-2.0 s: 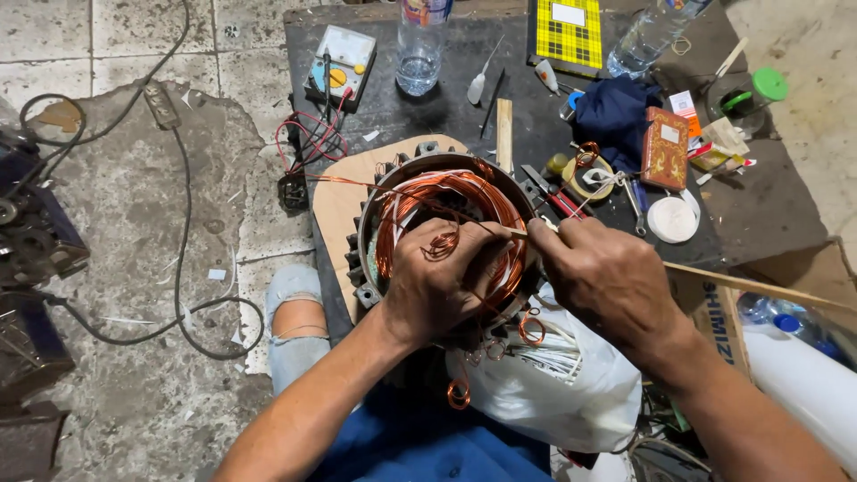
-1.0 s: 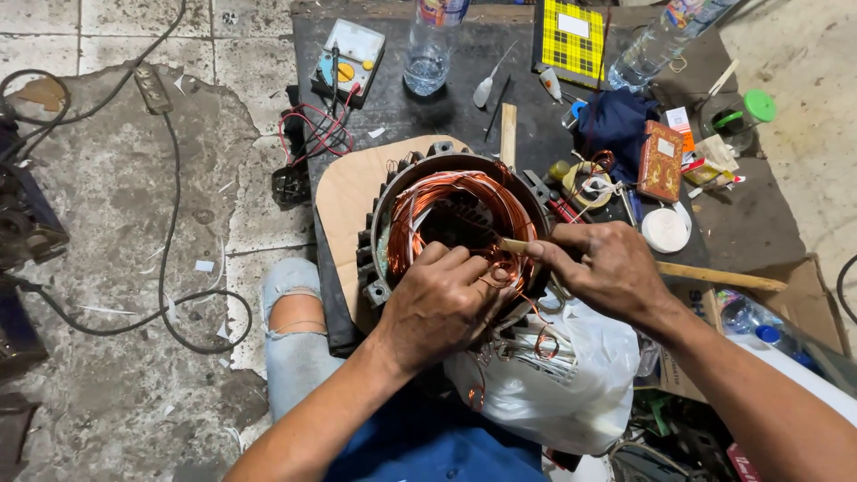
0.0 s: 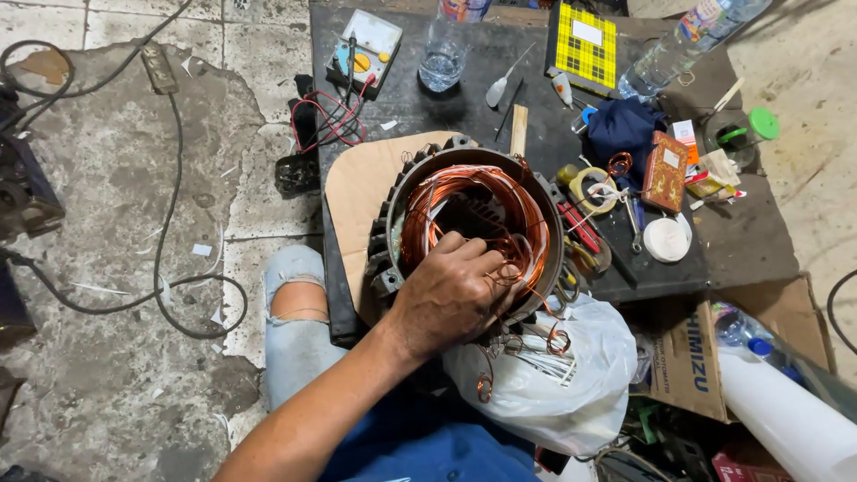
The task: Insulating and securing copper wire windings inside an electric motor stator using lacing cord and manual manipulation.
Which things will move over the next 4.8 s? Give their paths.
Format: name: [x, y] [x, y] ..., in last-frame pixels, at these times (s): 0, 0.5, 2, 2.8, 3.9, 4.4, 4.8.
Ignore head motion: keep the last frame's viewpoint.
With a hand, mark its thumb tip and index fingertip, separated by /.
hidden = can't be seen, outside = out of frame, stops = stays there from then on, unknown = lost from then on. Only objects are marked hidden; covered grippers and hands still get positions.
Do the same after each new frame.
motor stator with copper windings: [470, 237] [470, 235] [485, 237] [492, 236] [501, 223] [477, 222] [467, 220]
long thin bamboo stick: [689, 234] [715, 215] [536, 181] [585, 137] [629, 267] [589, 254] [560, 225]
left hand: [523, 275]/[496, 284] [516, 279]/[490, 285] [523, 280]/[501, 284] [526, 284]/[507, 286] [493, 263]/[491, 252] [491, 275]/[490, 265] [484, 274]/[486, 264]
right hand: [774, 234]/[753, 246] [716, 233]/[700, 233] [525, 173]/[530, 163] [549, 157]/[551, 162] [578, 240]/[572, 241] [536, 252]/[532, 235] [527, 228]/[531, 234]

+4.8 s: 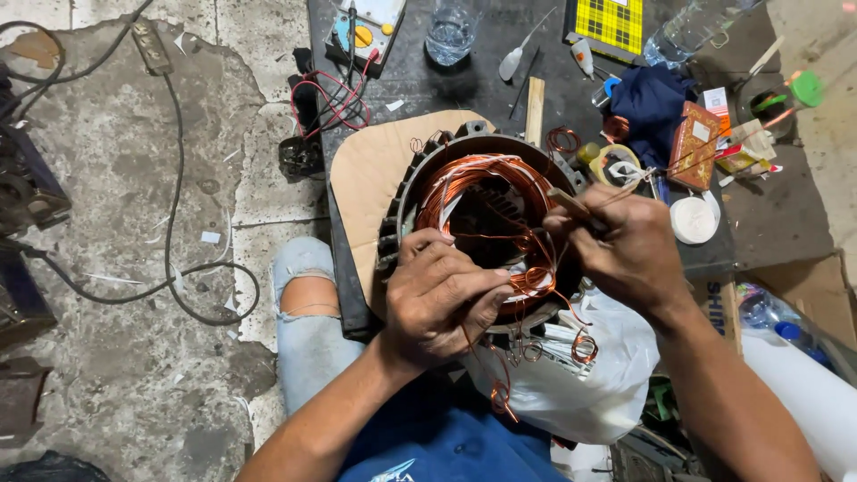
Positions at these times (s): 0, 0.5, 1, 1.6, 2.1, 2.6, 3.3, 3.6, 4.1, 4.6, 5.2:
motor stator with copper windings: [487, 225] [498, 225] [498, 232] [515, 233] [522, 236] [530, 230] [536, 236] [534, 233] [524, 233] [520, 237] [533, 251]
long thin bamboo stick: [589, 217] [765, 194] [720, 255] [748, 259] hidden hidden [582, 149] stops
left hand: [506, 286]/[508, 276] [508, 289]/[507, 285] [507, 288]/[506, 284] [505, 289]/[504, 279] [507, 283]/[505, 273] [504, 277]/[502, 273] [504, 282]/[501, 270] [502, 278]/[499, 268] [507, 282]/[504, 271] [495, 281]/[493, 271] [481, 283]/[475, 268]
right hand: [554, 226]/[559, 233] [746, 216]/[726, 217] [562, 244]/[600, 234] [590, 230]/[619, 263] [847, 214]/[804, 252] unknown

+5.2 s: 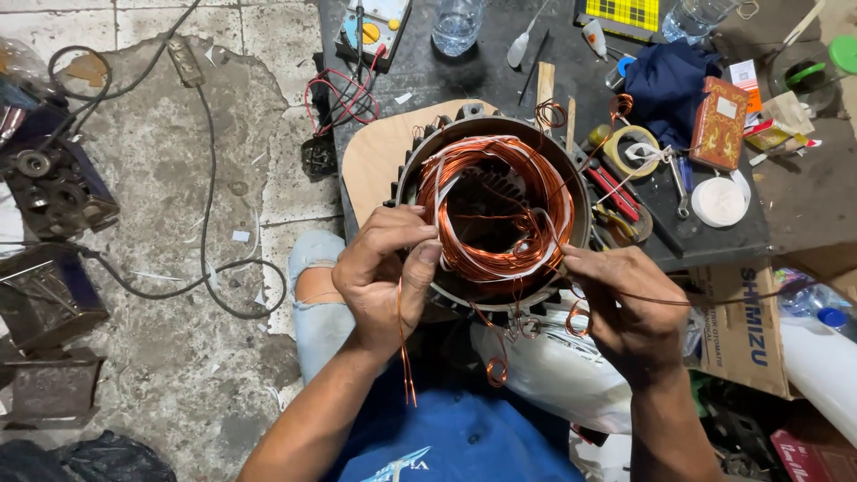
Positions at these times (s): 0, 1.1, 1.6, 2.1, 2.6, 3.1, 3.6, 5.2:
left hand: [444, 244]/[439, 231] [569, 282]/[575, 271] [519, 270]/[532, 258] [526, 264]/[540, 253] [554, 233]/[562, 220] [485, 271]/[499, 259] [477, 274]/[493, 259] [483, 264]/[476, 266]
right hand: [574, 264]/[559, 262] [562, 253]/[547, 243] [561, 235]/[545, 227] [539, 250]/[539, 245] [550, 232]/[552, 234] [555, 254]/[535, 261] [548, 293]/[508, 276] [684, 147]/[704, 89]

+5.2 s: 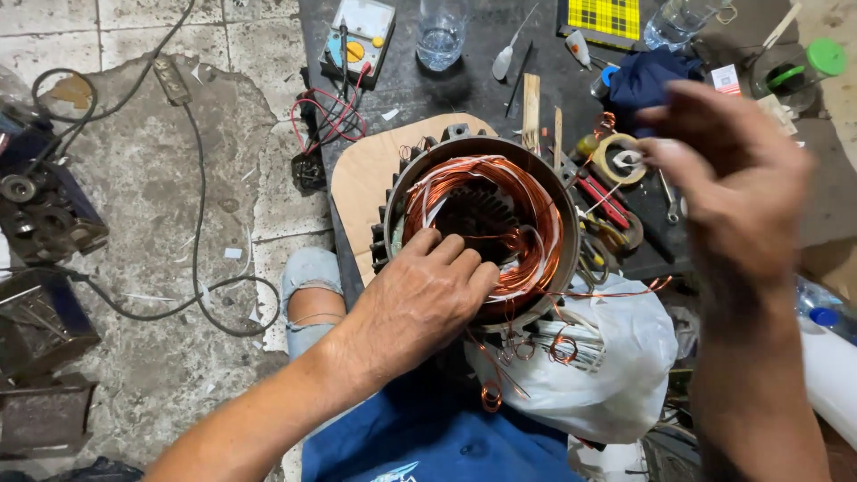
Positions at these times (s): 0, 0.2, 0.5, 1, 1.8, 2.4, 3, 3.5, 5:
left hand: [478, 280]/[471, 283] [478, 279]/[471, 282] [482, 283]/[472, 282] [419, 259]/[454, 239] [404, 208]/[432, 200] [420, 202]/[440, 198] [428, 198]/[434, 200] [434, 258]/[454, 243] [455, 282]/[463, 285]
right hand: [677, 159]/[695, 101] [696, 370]/[663, 324] [480, 369]/[503, 289] [522, 323]/[493, 285] [545, 310]/[509, 258] [565, 330]/[520, 273] [558, 332]/[505, 280] [537, 322]/[492, 277] [541, 320]/[493, 298]

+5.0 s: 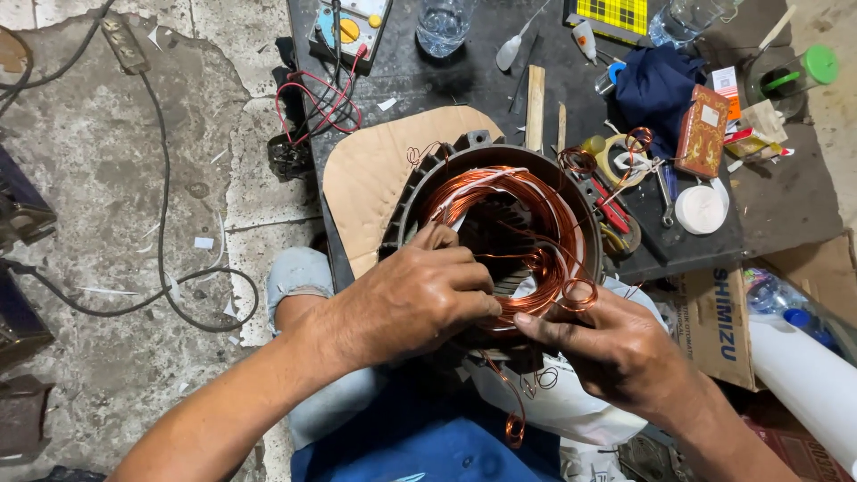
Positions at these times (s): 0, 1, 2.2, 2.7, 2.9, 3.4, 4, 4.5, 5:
motor stator with copper windings: [501, 245] [495, 235] [487, 241] [493, 242] [493, 241] [493, 240] [491, 239] [495, 255] [505, 264]
left hand: [481, 307]/[487, 309] [469, 305]/[473, 308] [409, 232]/[424, 207] [439, 297]/[457, 277] [431, 294]/[455, 274] [455, 287]/[433, 234] [479, 321]/[492, 303] [482, 323]/[494, 304] [489, 330]/[499, 314]
right hand: [563, 342]/[518, 323] [534, 342]/[499, 316] [543, 347]/[502, 315] [549, 355]/[503, 321] [547, 355]/[502, 321] [546, 351]/[501, 317] [549, 354]/[496, 315] [537, 342]/[516, 318] [535, 331]/[513, 309]

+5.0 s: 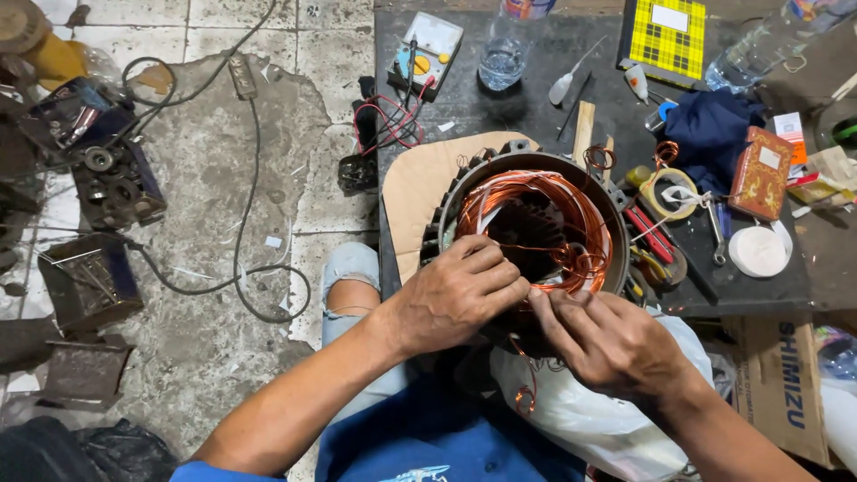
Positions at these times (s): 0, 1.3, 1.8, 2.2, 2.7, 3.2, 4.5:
motor stator with copper windings: [530, 244] [532, 231] [537, 228] [540, 229] [541, 229] [544, 230] [544, 235]
metal scissors: hidden [616, 283] [616, 283] [599, 278] [607, 271] [637, 280] [630, 366]
left hand: [511, 297]/[521, 283] [530, 285]/[538, 282] [532, 281]/[539, 282] [535, 280]/[542, 281] [541, 278]/[546, 279] [543, 282]/[550, 283] [546, 289]/[552, 285]
right hand: [557, 313]/[536, 287] [700, 275]/[694, 260] [623, 274]/[629, 266] [591, 284]/[605, 270] [602, 288]/[615, 275] [628, 297]/[645, 285] [586, 393]/[607, 398]

